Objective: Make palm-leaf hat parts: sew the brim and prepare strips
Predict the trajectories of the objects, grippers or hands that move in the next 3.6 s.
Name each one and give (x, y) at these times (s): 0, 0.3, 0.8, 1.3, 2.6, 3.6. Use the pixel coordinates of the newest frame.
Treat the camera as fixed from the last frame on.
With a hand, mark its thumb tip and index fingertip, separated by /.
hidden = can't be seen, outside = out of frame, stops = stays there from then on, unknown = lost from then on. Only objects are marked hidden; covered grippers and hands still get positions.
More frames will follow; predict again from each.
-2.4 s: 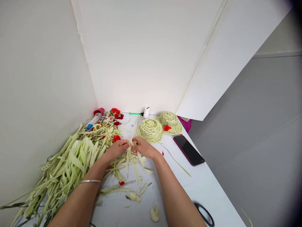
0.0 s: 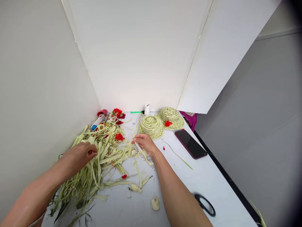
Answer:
narrow palm-leaf strip: hidden hidden (107, 159) (117, 141) hidden (128, 165)
left hand: (97, 152)/(94, 157) (100, 156)/(103, 156) (106, 154)/(109, 157) (119, 140)/(124, 142) unknown

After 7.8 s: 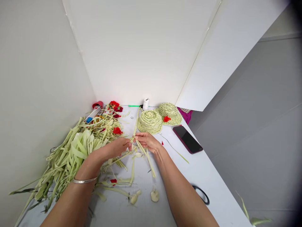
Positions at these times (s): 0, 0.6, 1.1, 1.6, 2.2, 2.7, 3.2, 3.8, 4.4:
pale palm-leaf strip: hidden (81, 155) (102, 142) (134, 154) (136, 154) stops
left hand: (132, 145)/(130, 151) (77, 154)/(80, 151) (96, 120)/(91, 125) (135, 143)/(134, 147) (136, 144)/(134, 146) (135, 140)/(132, 143) (132, 143)/(131, 143) (132, 141)/(133, 142) (130, 139)/(130, 141)

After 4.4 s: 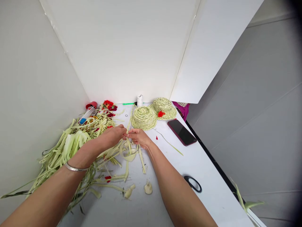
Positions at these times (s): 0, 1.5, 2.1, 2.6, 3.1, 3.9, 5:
left hand: (123, 136)/(123, 139) (128, 136)/(124, 140) (129, 135)/(127, 141) (129, 136)/(127, 141) (128, 134)/(130, 139) (126, 135)/(127, 139) (128, 138)/(129, 142)
right hand: (125, 136)/(129, 135) (127, 137)/(131, 133) (128, 136)/(131, 136) (131, 135)/(133, 139) (130, 140)/(128, 140) (127, 136)/(127, 142) unknown

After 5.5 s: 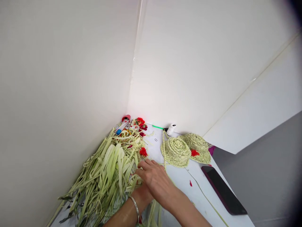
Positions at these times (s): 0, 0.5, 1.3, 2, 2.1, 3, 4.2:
palm-leaf braid: (165, 163) (163, 153) (165, 164) (165, 165) (165, 165) (165, 165) (165, 169)
thin palm-leaf strip: hidden (148, 160) (172, 173) (168, 172) (168, 172) hidden hidden
left hand: (170, 165)/(172, 171) (168, 167)/(168, 173) (168, 169)/(165, 174) (167, 170)/(167, 174) (167, 170)/(166, 173) (167, 170)/(165, 173) (163, 173)/(158, 178)

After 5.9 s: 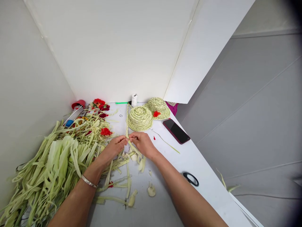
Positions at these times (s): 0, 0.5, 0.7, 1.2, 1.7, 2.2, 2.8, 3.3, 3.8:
left hand: (129, 138)/(125, 145) (130, 137)/(128, 145) (129, 139)/(128, 145) (126, 139)/(125, 143) (129, 142)/(128, 147) (128, 143)/(126, 149) (126, 140)/(126, 148) (127, 145)/(125, 153) (127, 135)/(127, 144)
right hand: (130, 139)/(128, 142) (132, 142)/(128, 142) (129, 145)/(126, 144) (119, 148)/(122, 149) (128, 142)/(126, 147) (138, 149)/(145, 154) (123, 140)/(125, 143) (125, 140)/(126, 141) (128, 138)/(130, 137)

